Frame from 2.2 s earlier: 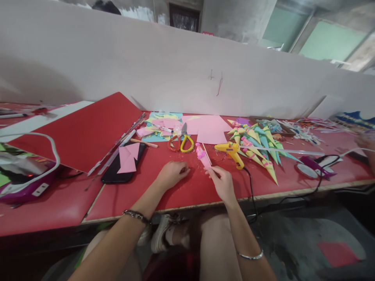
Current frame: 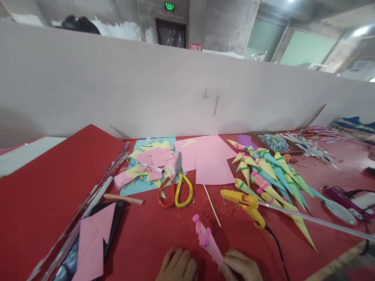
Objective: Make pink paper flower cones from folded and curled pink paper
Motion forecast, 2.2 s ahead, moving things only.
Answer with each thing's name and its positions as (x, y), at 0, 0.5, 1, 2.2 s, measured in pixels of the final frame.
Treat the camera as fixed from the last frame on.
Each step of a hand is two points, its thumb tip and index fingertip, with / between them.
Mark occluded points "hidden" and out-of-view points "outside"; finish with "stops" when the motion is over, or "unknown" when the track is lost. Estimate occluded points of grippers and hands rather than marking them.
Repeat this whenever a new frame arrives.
pink paper flower cone: hidden hidden (192, 234) (175, 225)

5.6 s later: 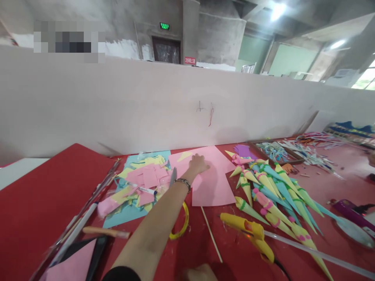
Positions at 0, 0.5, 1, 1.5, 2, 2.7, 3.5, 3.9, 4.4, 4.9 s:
pink paper sheet: (212, 186) (213, 186) (211, 187) (185, 163) (188, 263) outside outside outside outside outside
left hand: (210, 164)/(207, 160) (202, 168)/(198, 164) (196, 163)/(194, 161) (178, 156)/(178, 160) outside outside outside outside outside outside

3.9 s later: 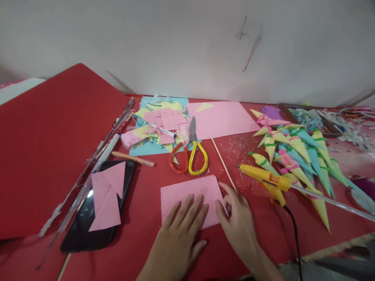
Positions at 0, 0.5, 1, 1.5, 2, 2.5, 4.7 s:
left hand: (205, 233)/(210, 207) (206, 239)/(212, 207) (209, 268)/(218, 219) (204, 266)/(215, 222) (194, 265)/(209, 227) (193, 265)/(208, 225) (145, 268)/(166, 243)
right hand: (219, 200)/(218, 187) (220, 201)/(212, 200) (220, 200)/(210, 197) (220, 200)/(208, 196) (219, 193)/(209, 196) (218, 190)/(209, 195) (216, 242)/(207, 228)

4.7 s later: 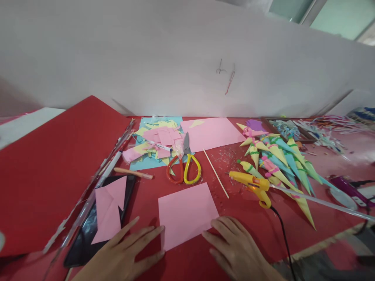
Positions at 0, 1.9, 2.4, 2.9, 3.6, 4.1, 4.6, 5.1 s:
pink paper sheet: (188, 214) (184, 199) (184, 190) (181, 187) (176, 223) (182, 227) outside outside
left hand: outside/(166, 254) (161, 206)/(168, 195) (168, 186)/(175, 182) (147, 185)/(154, 167) (163, 205)/(148, 225) (157, 207)/(156, 222) (173, 271)/outside (148, 272)/(150, 267)
right hand: (211, 245)/(203, 234) (207, 192)/(200, 199) (206, 170)/(203, 177) (205, 168)/(199, 177) (202, 196)/(202, 204) (196, 207)/(198, 211) (186, 263)/(192, 265) (238, 262)/(241, 269)

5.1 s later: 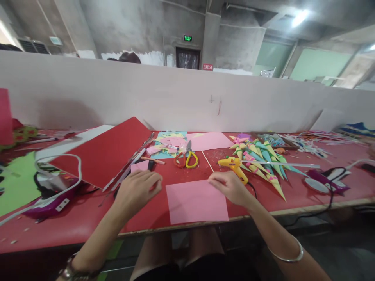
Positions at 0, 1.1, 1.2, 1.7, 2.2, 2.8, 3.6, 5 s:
pink paper sheet: (196, 201) (183, 199) (185, 197) (185, 183) (187, 188) (187, 187) (193, 181) (195, 181)
left hand: (162, 180)/(162, 185) (176, 180)/(170, 190) (172, 181)/(165, 192) (176, 194)/(176, 199) (193, 194)/(187, 201) (190, 194)/(189, 198) (177, 162)/(179, 153) (165, 161)/(166, 163)
right hand: (207, 180)/(211, 190) (197, 180)/(194, 180) (197, 180)/(196, 184) (203, 173)/(202, 176) (180, 211)/(187, 194) (185, 203)/(187, 193) (199, 176)/(194, 182) (206, 171)/(211, 185)

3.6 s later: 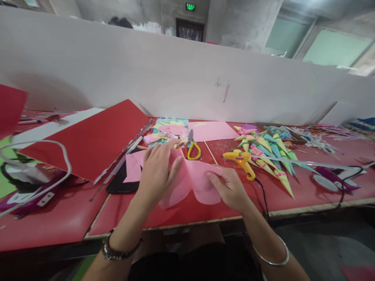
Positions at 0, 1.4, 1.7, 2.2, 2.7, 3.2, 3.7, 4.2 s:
pink paper sheet: (198, 180) (199, 178) (205, 177) (205, 179) (204, 188) (216, 179) (212, 194) (209, 193)
pink paper half sheet: hidden hidden hidden hidden (161, 185) (146, 175) (175, 176) (175, 176)
left hand: (180, 157)/(182, 145) (164, 154)/(166, 156) (160, 169)/(154, 177) (146, 167)/(139, 186) (155, 185)/(154, 193) (140, 178)/(140, 184) (169, 181)/(161, 160) (196, 205)/(196, 183)
right hand: (206, 174)/(199, 180) (213, 166)/(217, 182) (217, 167)/(219, 181) (220, 170)/(227, 187) (214, 184)/(212, 193) (224, 178)/(226, 192) (221, 183)/(225, 168) (227, 199)/(215, 200)

